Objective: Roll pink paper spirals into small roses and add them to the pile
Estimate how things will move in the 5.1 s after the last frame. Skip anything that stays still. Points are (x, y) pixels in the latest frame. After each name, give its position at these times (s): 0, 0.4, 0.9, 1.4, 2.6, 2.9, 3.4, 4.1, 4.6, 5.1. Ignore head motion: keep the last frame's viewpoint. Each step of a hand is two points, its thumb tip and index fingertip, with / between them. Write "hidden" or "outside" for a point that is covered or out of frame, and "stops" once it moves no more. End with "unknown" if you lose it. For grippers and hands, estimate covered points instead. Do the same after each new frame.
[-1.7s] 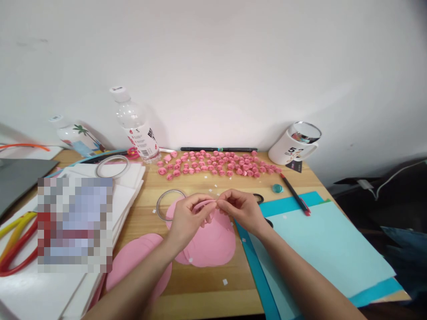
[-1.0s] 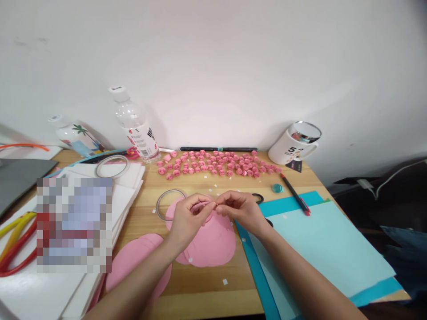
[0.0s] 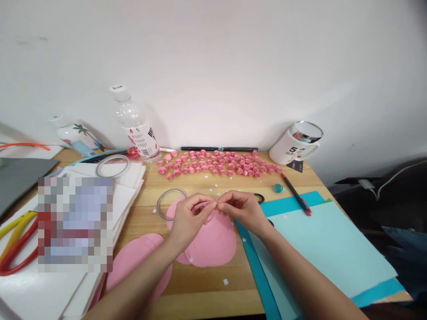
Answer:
right hand: (235, 206)/(236, 206) (236, 206)/(236, 204) (237, 204)/(238, 199) (237, 203)/(238, 197) (237, 202)/(238, 195) (236, 205)/(238, 194) (238, 205)/(238, 192) (238, 201)/(236, 193) (238, 203)/(239, 190) (237, 211)/(241, 195)

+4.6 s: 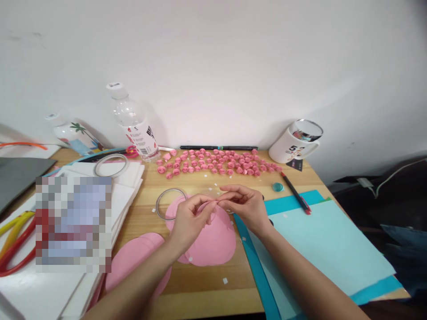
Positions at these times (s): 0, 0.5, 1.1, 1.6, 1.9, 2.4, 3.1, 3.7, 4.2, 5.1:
pink paper spiral: (211, 211) (215, 211) stops
left hand: (233, 202)/(235, 205) (235, 203)/(240, 208) (244, 216)/(243, 227) (236, 206)/(234, 223) (234, 204)/(237, 211) (233, 204)/(236, 188) (232, 198)/(239, 198) stops
right hand: (237, 202)/(238, 189) (237, 210)/(240, 194) (233, 222)/(233, 199) (231, 222)/(234, 206) (239, 203)/(234, 200) (252, 189)/(252, 190) (244, 192)/(246, 186) (242, 195)/(242, 192) stops

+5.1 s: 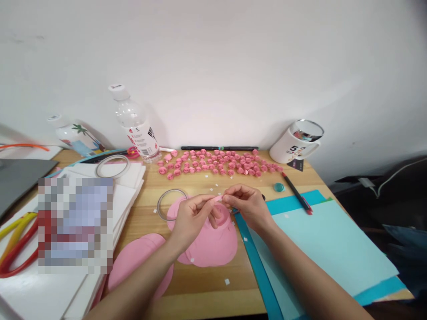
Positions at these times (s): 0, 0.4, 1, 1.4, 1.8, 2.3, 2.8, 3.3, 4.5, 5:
pink paper spiral: (220, 212) (219, 211) (217, 216) (226, 218) (222, 216) (223, 218) (222, 218) (221, 218) (220, 218) (218, 215)
left hand: (236, 200)/(240, 198) (234, 197)/(238, 197) (233, 200)/(241, 195) (236, 199)/(238, 197) (231, 197)/(232, 218) (235, 200)/(234, 218) (231, 197)/(232, 213) (232, 198)/(238, 196) (233, 199)/(237, 195) (231, 198)/(234, 194)
right hand: (241, 197)/(244, 195) (242, 194)/(241, 191) (247, 192)/(251, 191) (245, 193)/(245, 191) (244, 193)/(243, 188) (244, 194)/(246, 193) (244, 193)/(244, 189) (244, 192)/(244, 188) (244, 193)/(245, 190) (243, 192)/(242, 187)

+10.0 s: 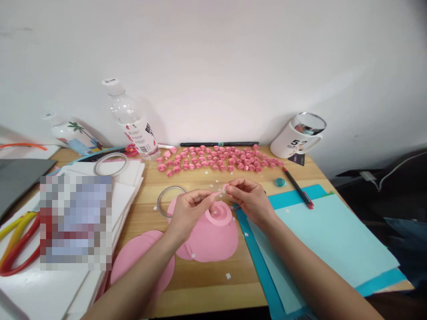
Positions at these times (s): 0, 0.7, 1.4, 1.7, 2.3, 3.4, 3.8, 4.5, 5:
pink paper spiral: (218, 212) (218, 211) (218, 209) (217, 207) (216, 203) (220, 208) stops
left hand: (234, 195)/(236, 196) (233, 195)/(236, 195) (232, 194)/(233, 201) (229, 193)/(229, 204) (227, 192)/(228, 199) (231, 195)/(233, 197) (235, 197)/(236, 198) stops

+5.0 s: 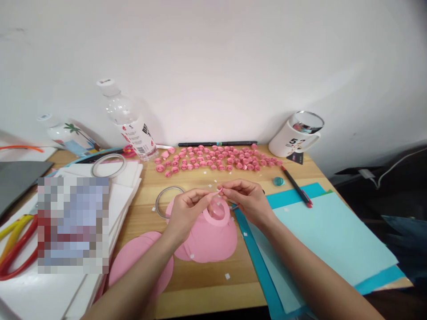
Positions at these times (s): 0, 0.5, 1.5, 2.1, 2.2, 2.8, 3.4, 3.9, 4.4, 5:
pink paper spiral: (217, 210) (217, 209) (222, 208) (221, 205) (220, 205) (220, 205) (222, 206) (222, 206) (220, 201) (219, 202)
left hand: (231, 195)/(234, 195) (232, 196)/(235, 197) (236, 201)/(237, 198) (233, 199)/(234, 205) (234, 199)/(234, 203) (232, 195)/(232, 201) (234, 198)/(235, 198) (235, 199)/(237, 198) (234, 198)/(241, 200) (232, 196)/(237, 198)
right hand: (242, 191)/(242, 187) (241, 191)/(242, 188) (242, 193)/(245, 190) (241, 192)/(243, 188) (240, 192)/(245, 190) (243, 187)/(241, 185) (241, 191)/(238, 185) (238, 198)/(243, 192) (237, 204)/(242, 195) (238, 194)/(238, 191)

